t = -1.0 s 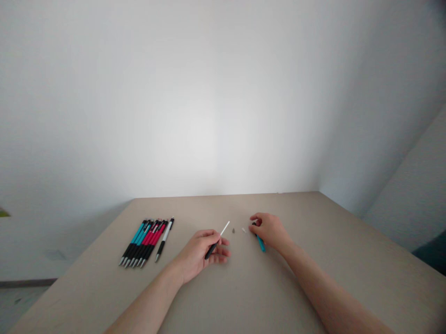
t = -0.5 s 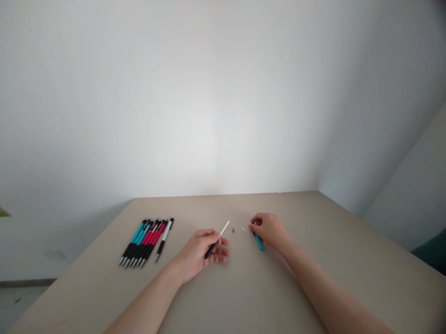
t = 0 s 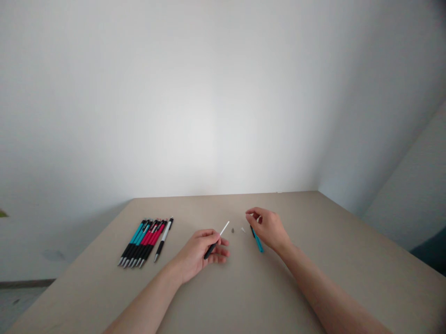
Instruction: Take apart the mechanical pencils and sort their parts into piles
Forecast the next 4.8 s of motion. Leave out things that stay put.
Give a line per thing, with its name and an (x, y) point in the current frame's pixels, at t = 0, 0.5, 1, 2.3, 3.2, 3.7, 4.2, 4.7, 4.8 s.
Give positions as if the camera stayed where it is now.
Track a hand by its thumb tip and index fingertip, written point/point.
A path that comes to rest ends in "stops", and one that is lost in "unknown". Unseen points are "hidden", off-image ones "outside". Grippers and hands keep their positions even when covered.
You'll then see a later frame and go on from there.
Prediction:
thin white inner tube: (223, 231) (227, 236) (230, 233) (239, 227) (240, 233) (246, 229) (242, 233) (245, 237) (246, 237)
left hand: (222, 235)/(222, 241) (228, 238)/(227, 252) (227, 238)/(226, 252) (228, 238)/(225, 254) (228, 238)/(223, 248) (228, 240)/(227, 251) (230, 243)/(225, 252) (230, 241)/(228, 249) (230, 241)/(228, 249)
right hand: (249, 215)/(246, 217) (231, 225)/(233, 234) (238, 217)/(241, 229) (248, 209)/(247, 218) (228, 237)/(228, 240) (234, 232)/(235, 239) (229, 240)/(232, 248) (235, 224)/(231, 235) (238, 220)/(233, 231)

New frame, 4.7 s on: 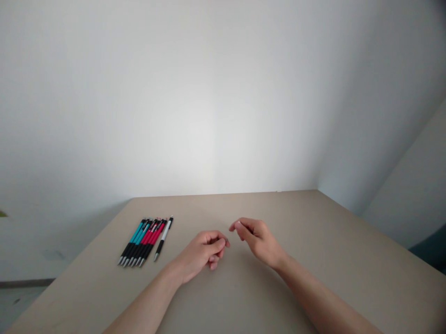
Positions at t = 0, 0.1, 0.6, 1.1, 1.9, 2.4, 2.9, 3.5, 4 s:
thin white inner tube: (245, 236) (246, 237) (249, 240) (248, 274) (271, 246) (262, 284) (276, 287) (283, 288) (280, 292)
right hand: (235, 223)/(231, 234) (238, 219)/(233, 230) (242, 217)/(237, 222) (238, 252)/(234, 253) (263, 221)/(260, 225) (248, 259)/(249, 263) (265, 265)/(261, 257) (274, 261)/(283, 270) (271, 265)/(280, 270)

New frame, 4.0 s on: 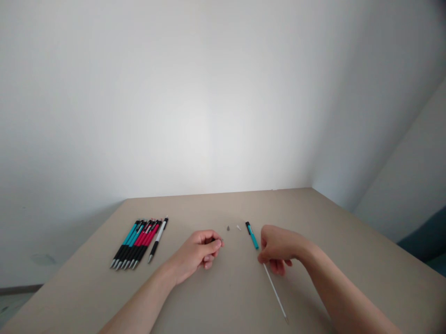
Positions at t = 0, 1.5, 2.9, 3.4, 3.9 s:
black rubber grip: hidden (211, 249) (221, 242) stops
left hand: (225, 243)/(222, 248) (220, 230)/(219, 240) (222, 233)/(224, 244) (222, 234)/(224, 244) (219, 230)/(222, 241)
right hand: (266, 263)/(274, 267) (219, 244)/(218, 243) (235, 222)/(234, 227) (242, 222)/(241, 228) (239, 222)/(238, 225)

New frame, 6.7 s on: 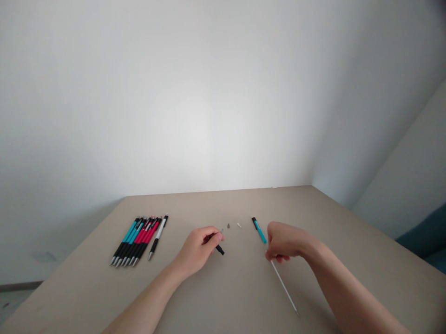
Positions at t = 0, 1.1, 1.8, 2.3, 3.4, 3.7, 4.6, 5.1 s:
thin white inner tube: (283, 283) (293, 306) stops
black rubber grip: (218, 248) (220, 251) (220, 251) (220, 247) (218, 233) (218, 235) (220, 239) (220, 247)
small metal spring: (222, 229) (233, 224) (231, 234) (230, 246) (231, 246) (231, 246) (231, 246) hidden
left hand: (222, 235)/(223, 246) (225, 239)/(225, 250) (225, 239)/(224, 250) (223, 236)/(221, 251) (220, 234)/(221, 240) (219, 235)/(220, 244) (225, 245)/(223, 248) (228, 253)/(219, 257)
right hand: (273, 257)/(280, 260) (237, 221)/(234, 226) (234, 232)/(231, 233) (237, 243)/(232, 247) (232, 233)/(233, 248) (230, 234)/(233, 249) (234, 240)/(224, 236) (225, 252)/(220, 250)

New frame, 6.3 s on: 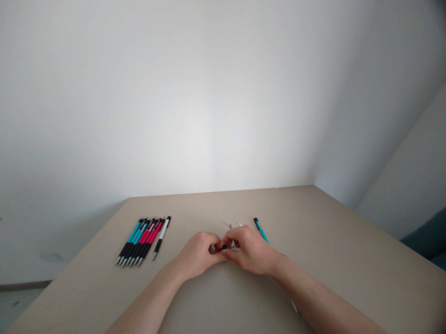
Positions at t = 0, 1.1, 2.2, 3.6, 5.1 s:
black rubber grip: (222, 247) (220, 232) (219, 245) (224, 245) (225, 245)
left hand: (228, 255)/(219, 260) (220, 236)/(219, 237) (228, 253)/(215, 260) (225, 254)/(218, 259) (232, 264)/(226, 258)
right hand: (228, 251)/(221, 252) (226, 237)/(223, 238) (222, 246)/(220, 248) (224, 249)/(229, 253) (228, 250)/(232, 256)

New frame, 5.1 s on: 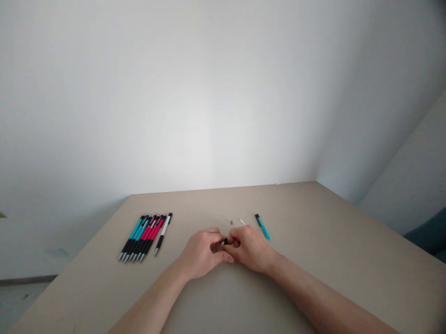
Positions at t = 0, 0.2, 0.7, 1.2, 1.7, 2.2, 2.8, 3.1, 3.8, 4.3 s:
black rubber grip: (226, 241) (226, 241) (230, 236) (230, 235) (226, 236) (244, 218) (228, 233) (225, 229) (217, 232) (223, 237)
black plastic sleeve: hidden hidden hidden hidden (219, 236) (214, 223) (234, 254) (230, 245) (248, 228) (255, 252)
left hand: (233, 259)/(227, 254) (233, 261)/(224, 255) (221, 230)/(220, 241) (223, 233)/(223, 241) (218, 228)/(207, 244) (208, 216)/(200, 239) (231, 244)/(224, 259) (226, 236)/(222, 253) (222, 236)/(219, 261) (227, 241)/(221, 262)
right hand: (229, 245)/(233, 252) (228, 245)/(232, 251) (227, 237)/(230, 238) (224, 236)/(227, 253) (224, 239)/(230, 248) (240, 219)/(235, 221) (228, 234)/(223, 237) (227, 237)/(222, 237) (248, 227)/(240, 221) (250, 239)/(250, 243)

